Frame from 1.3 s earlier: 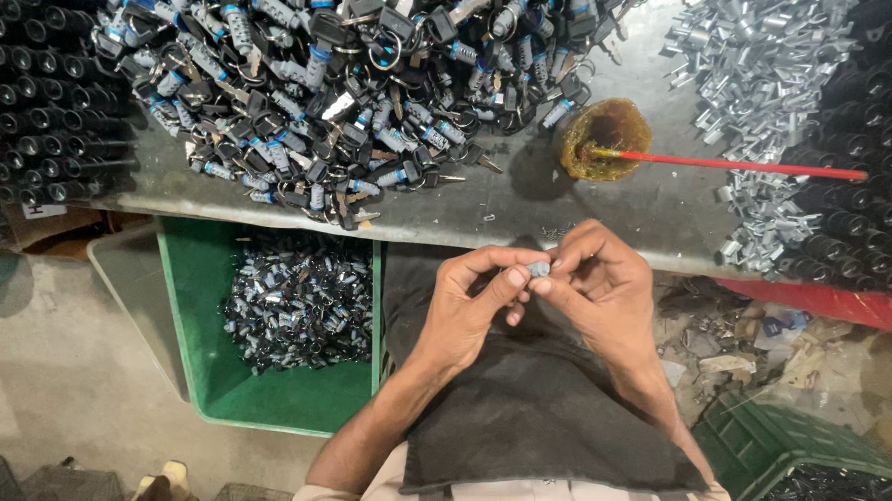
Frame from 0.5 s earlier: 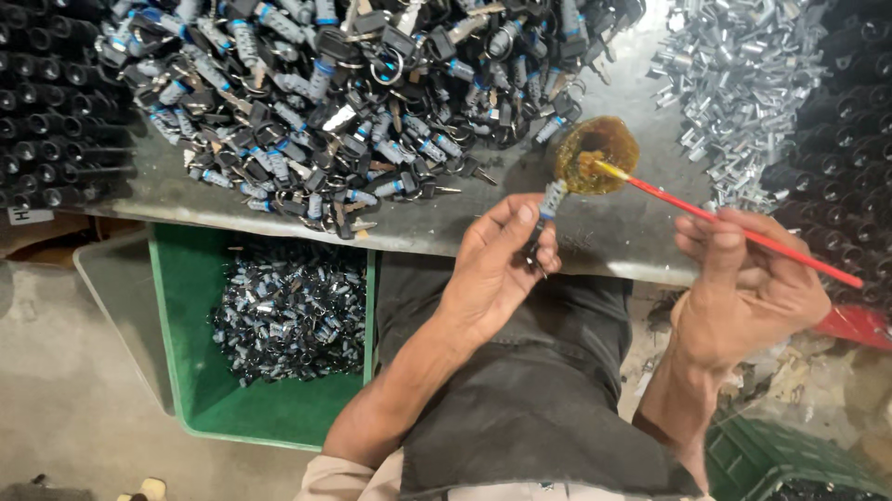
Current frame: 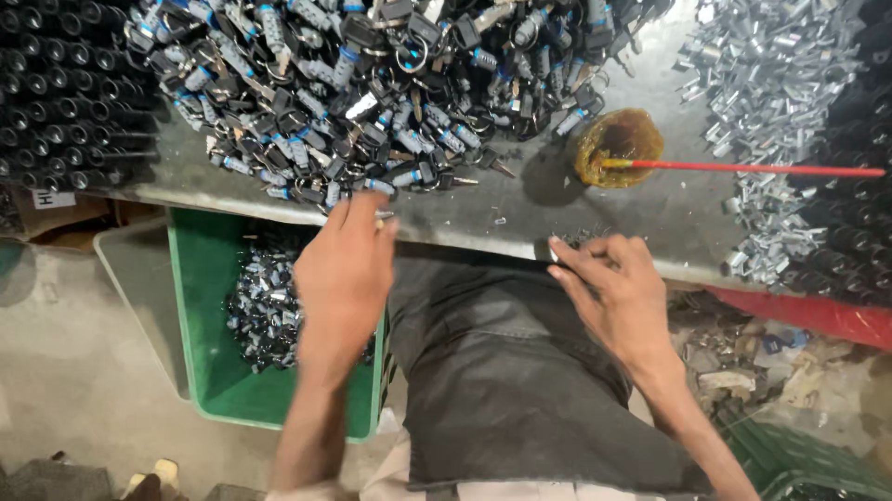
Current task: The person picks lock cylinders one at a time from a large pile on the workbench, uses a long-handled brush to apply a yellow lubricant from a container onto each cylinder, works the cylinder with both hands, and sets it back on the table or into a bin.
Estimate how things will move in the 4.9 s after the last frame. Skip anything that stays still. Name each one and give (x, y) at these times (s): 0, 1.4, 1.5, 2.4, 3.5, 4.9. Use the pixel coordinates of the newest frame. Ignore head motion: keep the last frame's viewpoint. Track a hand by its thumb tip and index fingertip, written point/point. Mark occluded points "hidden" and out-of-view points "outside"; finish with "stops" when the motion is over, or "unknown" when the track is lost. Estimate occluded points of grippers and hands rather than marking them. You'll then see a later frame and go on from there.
red long-handled brush: (739, 168) (739, 168) (739, 168) (729, 175) (750, 130) (750, 130)
gray lock cylinder with keys: (408, 177) (543, 256) (541, 257) (552, 213) hidden hidden
left hand: (394, 231)/(380, 210) (530, 269)/(550, 249) (531, 269)/(544, 249) (530, 227)/(543, 215) (449, 182)/(441, 167) (479, 215)/(473, 198)
right hand: (554, 274)/(553, 243) (565, 278)/(575, 271) (557, 277)/(568, 271) (708, 170)/(722, 156) (550, 267)/(550, 236) (571, 258)/(584, 254)

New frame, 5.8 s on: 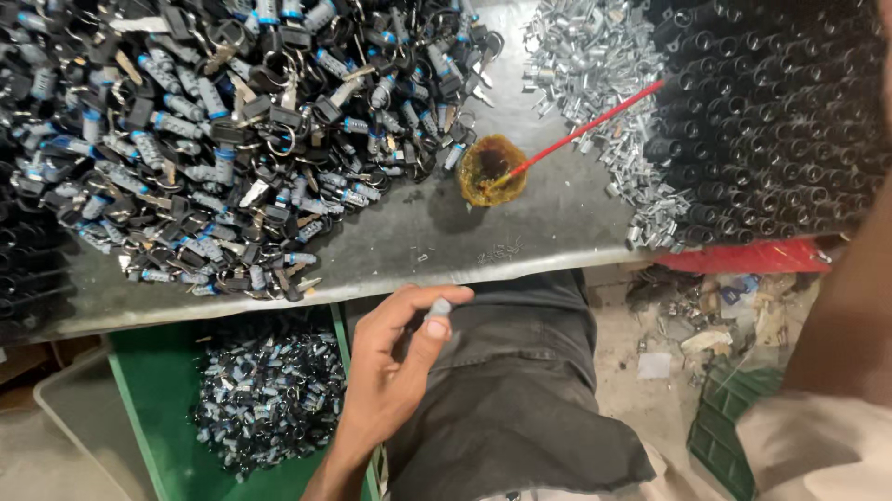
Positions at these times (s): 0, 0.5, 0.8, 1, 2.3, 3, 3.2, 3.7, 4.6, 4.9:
red long-handled brush: (580, 132) (580, 132) (580, 132) (580, 132) (601, 196) (600, 181) stops
gray lock cylinder with keys: (439, 310) (497, 285) (494, 286) (495, 286) (476, 233) hidden hidden hidden hidden hidden
gray lock cylinder with keys: hidden hidden hidden hidden hidden hidden (353, 172) (452, 272) (468, 286) (473, 289)
left hand: (439, 320)/(458, 300) (491, 299)/(495, 278) (483, 300)/(489, 283) (481, 303)/(490, 285) (449, 246)/(466, 235) (408, 158)/(382, 153) (359, 184)/(336, 164) (450, 284)/(460, 257) (459, 294)/(475, 273) (462, 295)/(482, 277)

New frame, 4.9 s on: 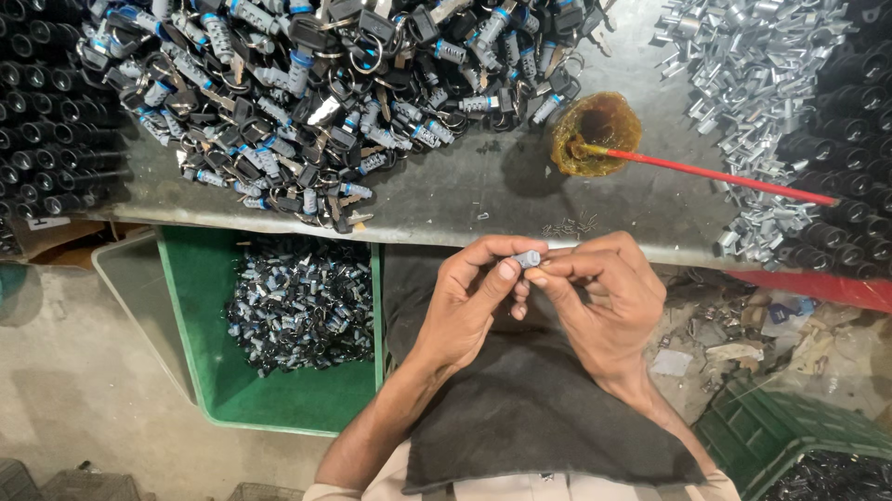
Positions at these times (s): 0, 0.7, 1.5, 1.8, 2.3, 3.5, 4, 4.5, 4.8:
red long-handled brush: (711, 174) (711, 174) (727, 206) (707, 182) (707, 182) (707, 182) (707, 182) (719, 174) (723, 194)
gray lock cylinder with keys: (525, 260) (540, 278) (549, 185) hidden hidden hidden hidden hidden hidden
gray lock cylinder with keys: (478, 103) (478, 103) (478, 103) (478, 103) hidden (512, 246) (527, 255) (546, 175) (553, 173)
left hand: (513, 264)/(537, 249) (520, 270)/(550, 264) (518, 201)/(539, 195) (403, 309)/(406, 295) (485, 115)/(473, 100) (506, 253)/(524, 228) (514, 261)/(533, 247) (525, 190)/(539, 181) (525, 193)/(541, 188)
right hand: (535, 272)/(554, 267) (543, 291)/(597, 233) (722, 195)/(721, 184) (538, 266)/(537, 226) (475, 250)/(476, 229) (536, 269)/(546, 259) (538, 269)/(552, 254) (695, 176)/(701, 166) (712, 187)/(717, 178)

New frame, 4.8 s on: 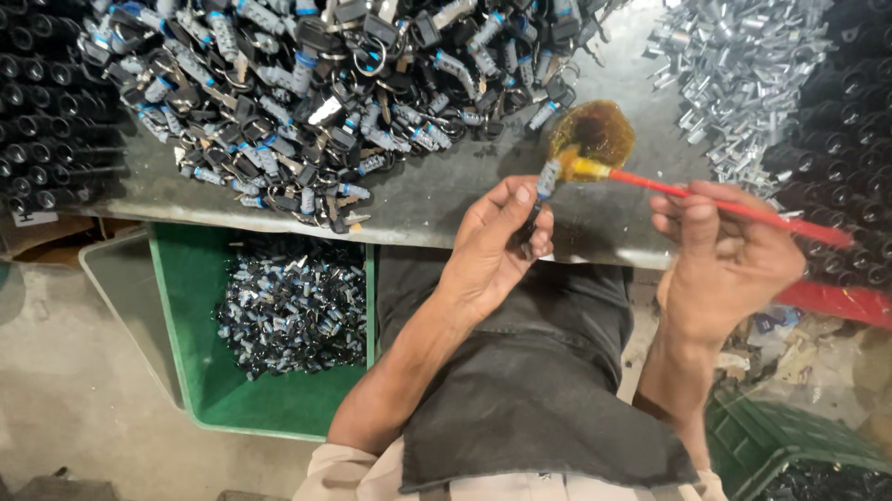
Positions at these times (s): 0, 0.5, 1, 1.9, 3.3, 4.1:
red long-handled brush: (711, 202) (696, 174) (696, 174) (696, 174) (696, 174) (701, 201)
gray lock cylinder with keys: hidden hidden hidden (528, 253) (539, 246) (540, 174)
left hand: (520, 197)/(536, 193) (372, 295)/(369, 278) (468, 145)/(471, 132) (524, 264)/(534, 249) (525, 256)/(539, 249) (514, 186)/(531, 185)
right hand: (700, 194)/(705, 186) (622, 233)/(617, 210) (637, 248)/(597, 220) (600, 235)/(600, 223) (551, 261)/(563, 255) (712, 198)/(713, 188)

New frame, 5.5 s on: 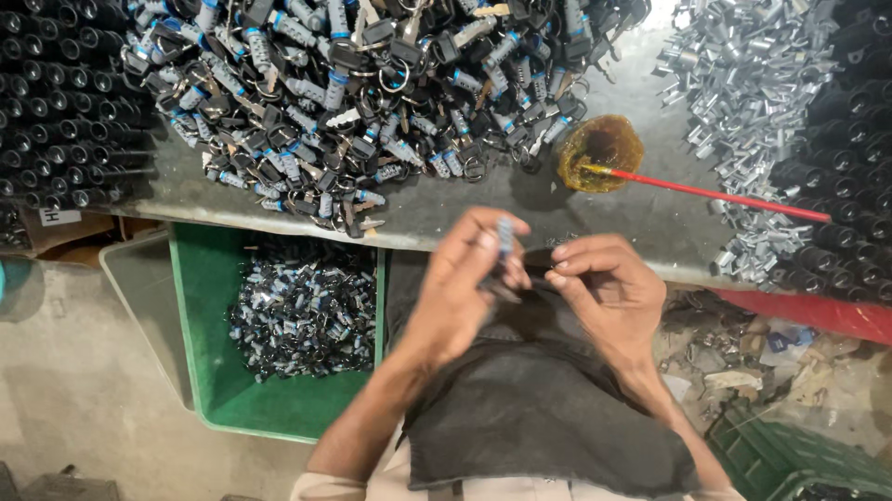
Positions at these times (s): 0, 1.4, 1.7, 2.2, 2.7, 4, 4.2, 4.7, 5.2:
red long-handled brush: (705, 192) (712, 219) (736, 211) (713, 175) (713, 175) (713, 175) (713, 175) (734, 205) (737, 210)
gray lock cylinder with keys: (505, 237) (553, 189) (548, 265) hidden hidden hidden hidden hidden hidden
gray lock cylinder with keys: hidden hidden hidden hidden (441, 202) (540, 263) (544, 271) (551, 182) (552, 209)
left hand: (493, 235)/(513, 227) (526, 203)/(542, 199) (545, 293)/(551, 268) (453, 183)/(460, 164) (432, 196)/(455, 225) (525, 266)/(543, 261) (525, 265)/(548, 261) (527, 195)/(546, 190) (533, 216)/(554, 210)
right hand: (554, 274)/(564, 265) (723, 217)/(721, 207) (725, 201)/(727, 196) (617, 257)/(614, 228) (613, 282)/(610, 243) (547, 277)/(557, 275) (558, 271)/(607, 244) (735, 192)/(730, 191) (718, 199)/(717, 197)

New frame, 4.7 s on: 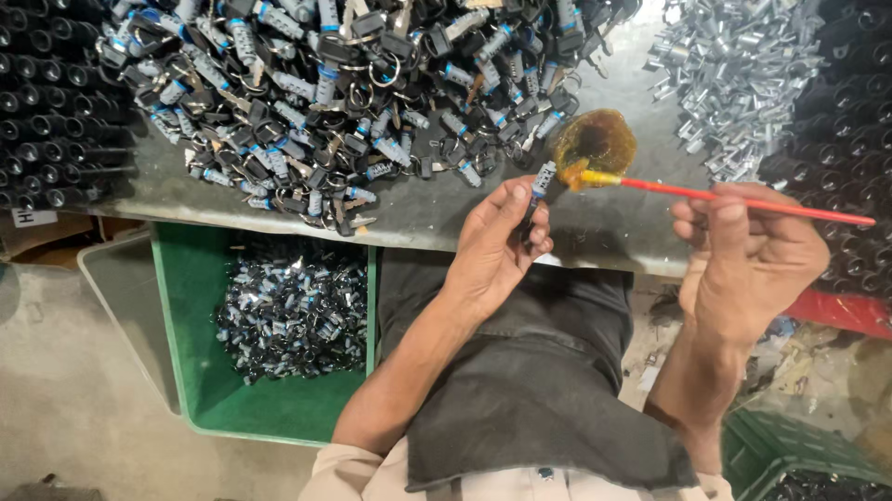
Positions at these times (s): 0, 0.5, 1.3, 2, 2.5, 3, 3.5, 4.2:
red long-handled brush: (725, 199) (727, 204) (713, 148) (713, 148) (713, 148) (715, 180) (697, 188) (710, 162)
gray lock cylinder with keys: (544, 178) (545, 205) hidden hidden hidden hidden hidden hidden
gray lock cylinder with keys: (470, 174) (470, 174) (455, 188) (512, 258) (527, 267) (544, 183) hidden hidden
left hand: (520, 191)/(538, 186) (526, 212)/(547, 206) (453, 182)/(456, 174) (502, 263)/(531, 249) (514, 273)/(535, 262) (524, 195)/(538, 189) (448, 295)/(427, 280) (457, 218)/(482, 231)
right hand: (726, 186)/(720, 186) (708, 194)/(707, 191) (615, 278)/(615, 261) (540, 278)/(551, 269) (538, 285)/(551, 274) (690, 185)/(695, 177) (679, 185)/(673, 177) (611, 283)/(603, 267)

